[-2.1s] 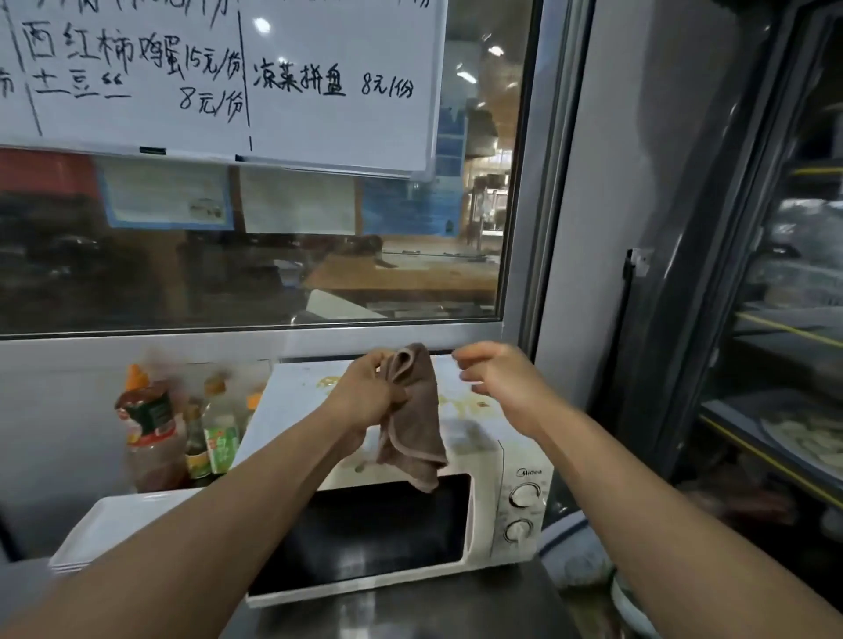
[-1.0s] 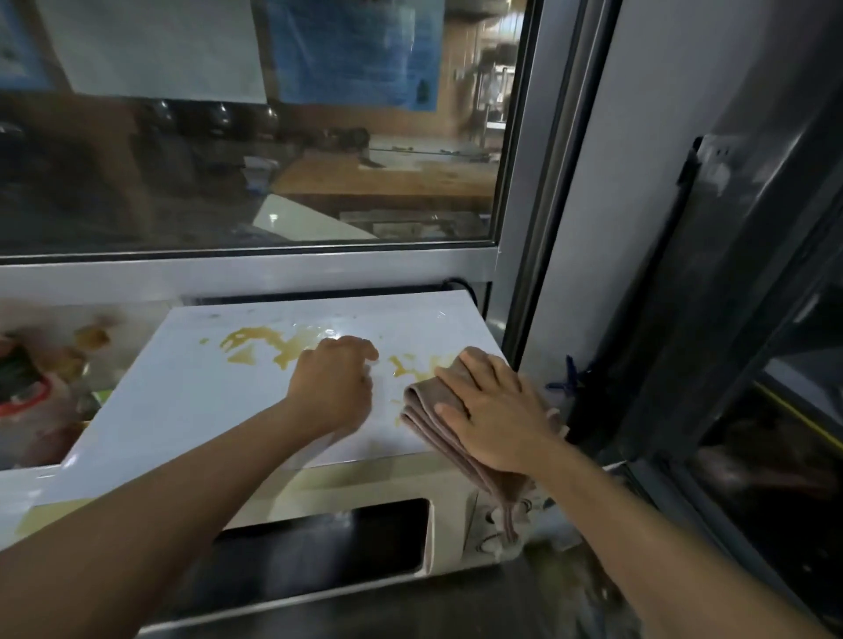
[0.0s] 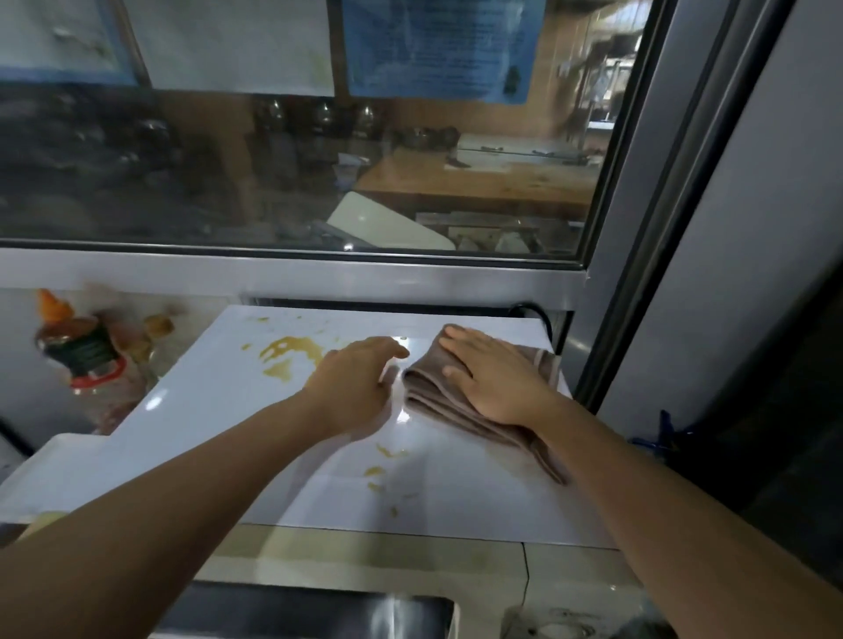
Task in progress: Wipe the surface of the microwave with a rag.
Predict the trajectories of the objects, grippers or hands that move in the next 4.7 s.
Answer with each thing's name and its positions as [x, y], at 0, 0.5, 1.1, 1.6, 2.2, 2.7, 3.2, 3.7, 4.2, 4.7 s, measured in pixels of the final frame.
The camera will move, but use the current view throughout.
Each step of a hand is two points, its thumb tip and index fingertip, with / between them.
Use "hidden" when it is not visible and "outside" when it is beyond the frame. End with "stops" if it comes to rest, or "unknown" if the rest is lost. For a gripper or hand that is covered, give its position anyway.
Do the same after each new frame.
brown cloth rag: [474, 393] [384, 411] [314, 358] [261, 354] [300, 374] [298, 430] [385, 519] [262, 526] [271, 530] [232, 480]
left hand: [388, 372]/[404, 346] [249, 402]/[270, 386] [195, 402]/[204, 368] [179, 410]/[153, 374] [180, 437]/[184, 382] [121, 474]/[139, 422] [232, 513]/[252, 445] [149, 488]/[169, 450] [165, 484]/[190, 457] [171, 402]/[196, 350]
right hand: [444, 364]/[439, 332] [349, 399]/[343, 354] [278, 343]/[285, 309] [220, 345]/[227, 308] [259, 370]/[270, 325] [245, 413]/[272, 361] [351, 497]/[356, 428] [214, 515]/[229, 444] [318, 481]/[320, 479] [268, 382]/[273, 357]

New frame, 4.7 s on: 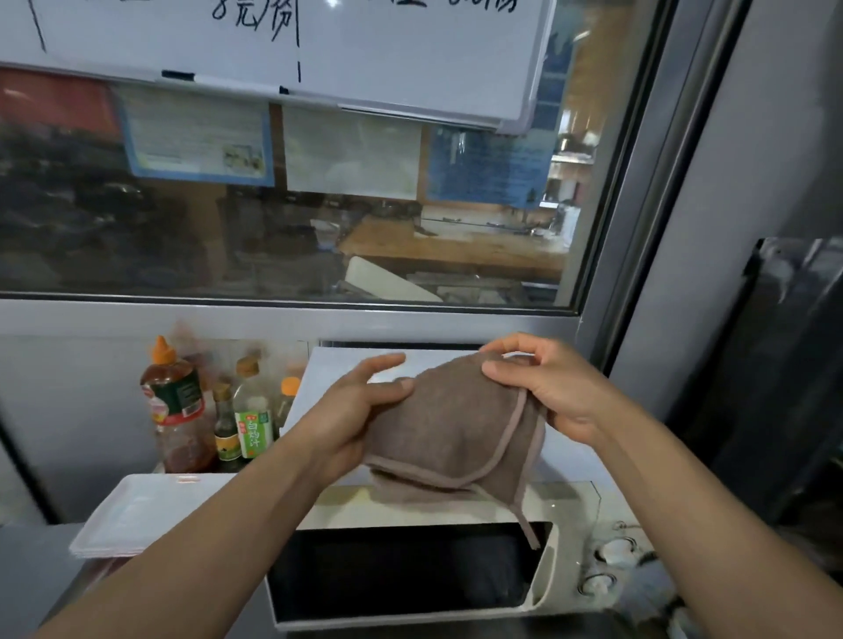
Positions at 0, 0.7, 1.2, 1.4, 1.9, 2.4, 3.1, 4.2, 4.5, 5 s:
brown cloth rag: [454, 428] [518, 423] [554, 400] [553, 404] [545, 374] [558, 391] [534, 370] [424, 374] [441, 372] [338, 367]
left hand: [413, 385]/[415, 357] [473, 385]/[479, 382] [491, 391]/[514, 381] [474, 374]/[480, 363] [468, 375]/[471, 362] [467, 378]/[469, 364] [396, 382]/[399, 366] [342, 386]/[345, 369] [337, 388]/[343, 368] [294, 411]/[293, 385]
right hand: [477, 368]/[474, 356] [543, 424]/[560, 413] [567, 411]/[562, 401] [545, 405]/[519, 382] [537, 354]/[520, 344] [556, 371]/[545, 354] [533, 350]/[520, 347] [419, 355]/[410, 342] [430, 350]/[424, 341] [314, 345]/[304, 348]

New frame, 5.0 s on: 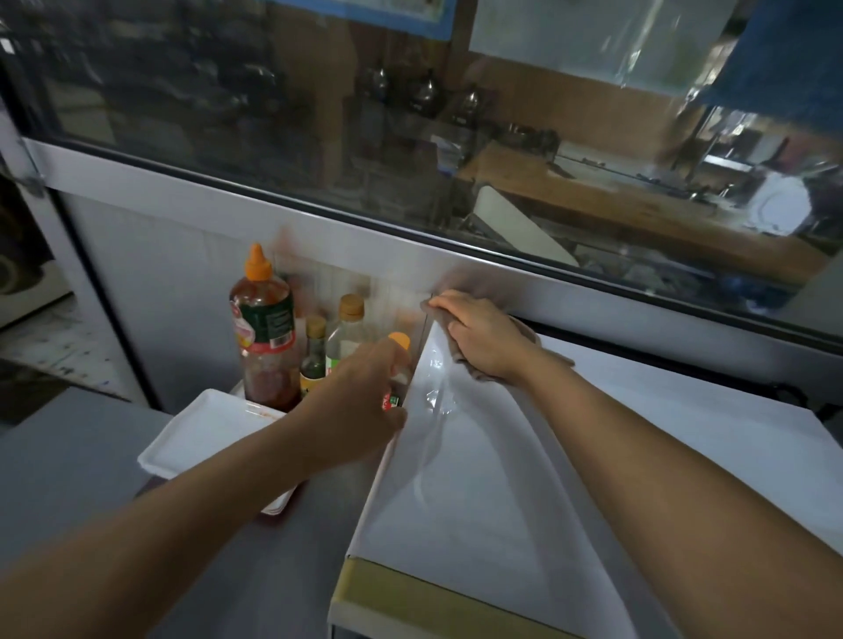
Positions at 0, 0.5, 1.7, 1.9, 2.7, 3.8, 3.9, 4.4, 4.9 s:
brown cloth rag: [468, 345] [455, 429] [571, 487] [615, 409] [798, 509] outside outside outside outside
left hand: [405, 406]/[412, 367] [373, 395]/[387, 362] [427, 423]/[446, 390] [479, 442]/[498, 409] [619, 496]/[633, 463] [633, 594]/[653, 545] [628, 594]/[652, 544] [568, 573]/[588, 523] [463, 548]/[488, 508]
right hand: [443, 307]/[426, 304] [414, 403]/[383, 414] [565, 533]/[511, 471] [595, 411]/[563, 362] [774, 518]/[728, 452] outside outside outside outside/[641, 562]

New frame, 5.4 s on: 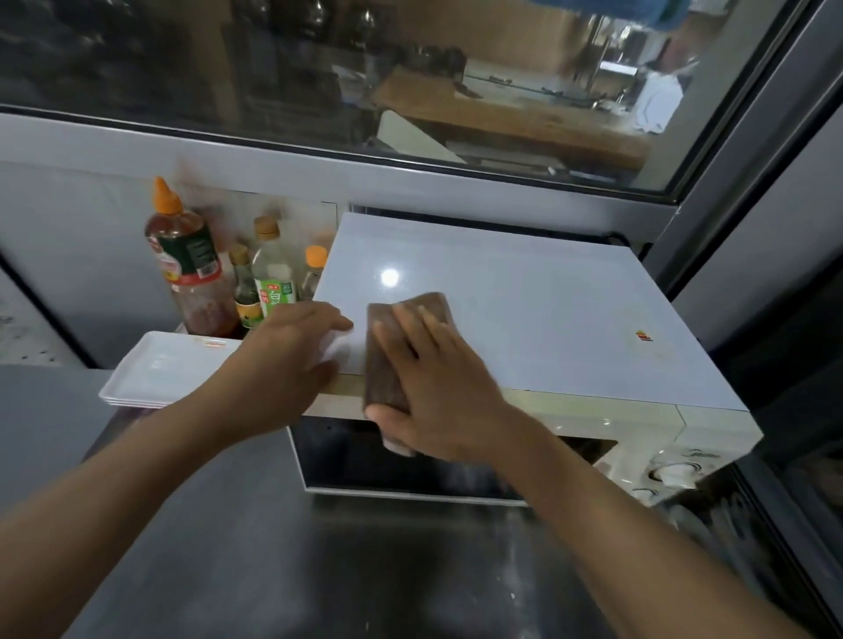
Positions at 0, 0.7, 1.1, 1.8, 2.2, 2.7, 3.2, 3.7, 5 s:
brown cloth rag: [398, 366] [354, 360] [317, 349] [295, 385] [391, 386] [455, 390] [663, 420] [731, 447] [636, 461]
left hand: [334, 362]/[349, 322] [289, 361]/[296, 307] [226, 352]/[239, 302] [234, 380]/[242, 322] [257, 395]/[268, 328] [345, 408]/[377, 351] [493, 399]/[492, 372] [564, 420]/[566, 395] [549, 415]/[568, 396]
right hand: [369, 410]/[380, 323] [321, 402]/[333, 315] [295, 369]/[279, 316] [280, 425]/[271, 376] [357, 408]/[389, 346] [428, 415]/[446, 363] [649, 425]/[659, 378] [717, 440]/[747, 396] [596, 480]/[653, 447]

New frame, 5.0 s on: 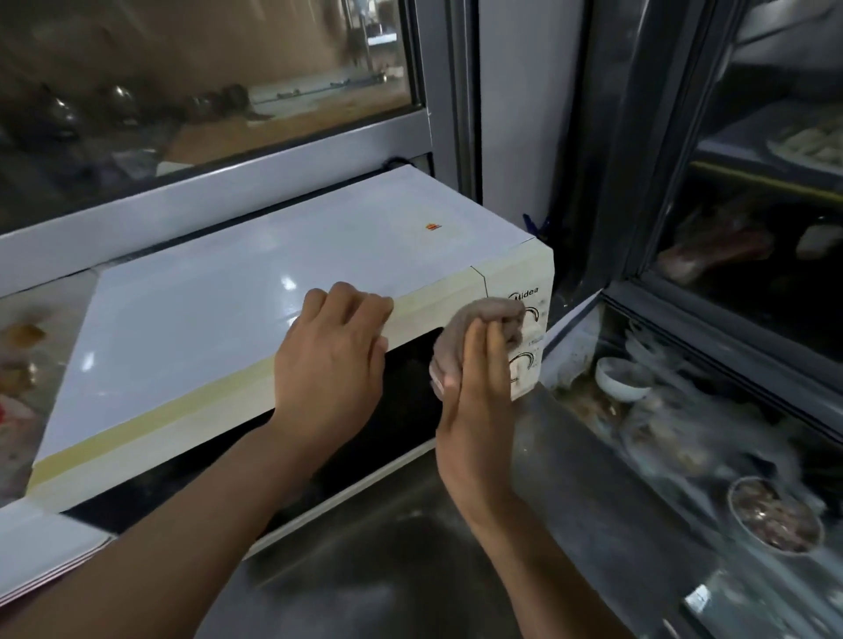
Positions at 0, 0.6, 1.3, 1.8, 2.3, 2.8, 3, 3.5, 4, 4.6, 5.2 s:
brown cloth rag: [469, 335] [477, 389] [472, 398] [475, 379] [504, 298] [523, 301] [536, 322] [513, 359] [524, 376] [541, 368] [542, 378]
right hand: [450, 374]/[474, 314] [455, 400]/[490, 373] [455, 398]/[499, 371] [456, 386]/[494, 344] [481, 315]/[536, 271] [526, 329]/[532, 299] [554, 313]/[561, 290] [507, 369]/[505, 357] [527, 343]/[537, 338] [541, 348]/[554, 344] [535, 357]/[552, 356]

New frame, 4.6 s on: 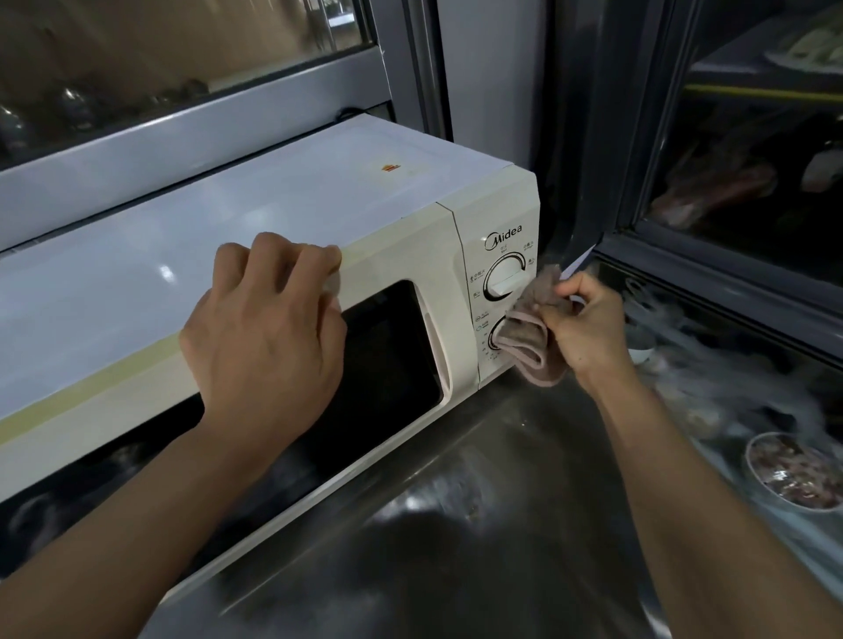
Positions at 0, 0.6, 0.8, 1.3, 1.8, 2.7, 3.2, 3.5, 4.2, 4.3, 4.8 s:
brown cloth rag: [535, 329] [537, 341] [521, 385] [494, 399] [478, 351] [478, 406] [438, 432] [475, 412] [440, 416] [450, 390] [436, 309]
left hand: [317, 295]/[319, 265] [317, 292]/[318, 259] [317, 292]/[316, 260] [315, 294]/[319, 267] [315, 297]/[320, 271] [314, 296]/[320, 266] [314, 297]/[316, 266] [315, 297]/[318, 265] [209, 331]/[223, 277] [174, 378]/[196, 312] [152, 414]/[183, 346]
right hand: [532, 308]/[547, 299] [527, 319]/[546, 314] [525, 358]/[536, 355] [508, 372]/[507, 363] [495, 326]/[478, 306] [502, 382]/[499, 365] [459, 412]/[462, 402] [507, 382]/[501, 373] [456, 397]/[474, 383] [461, 381]/[479, 364] [428, 317]/[460, 292]

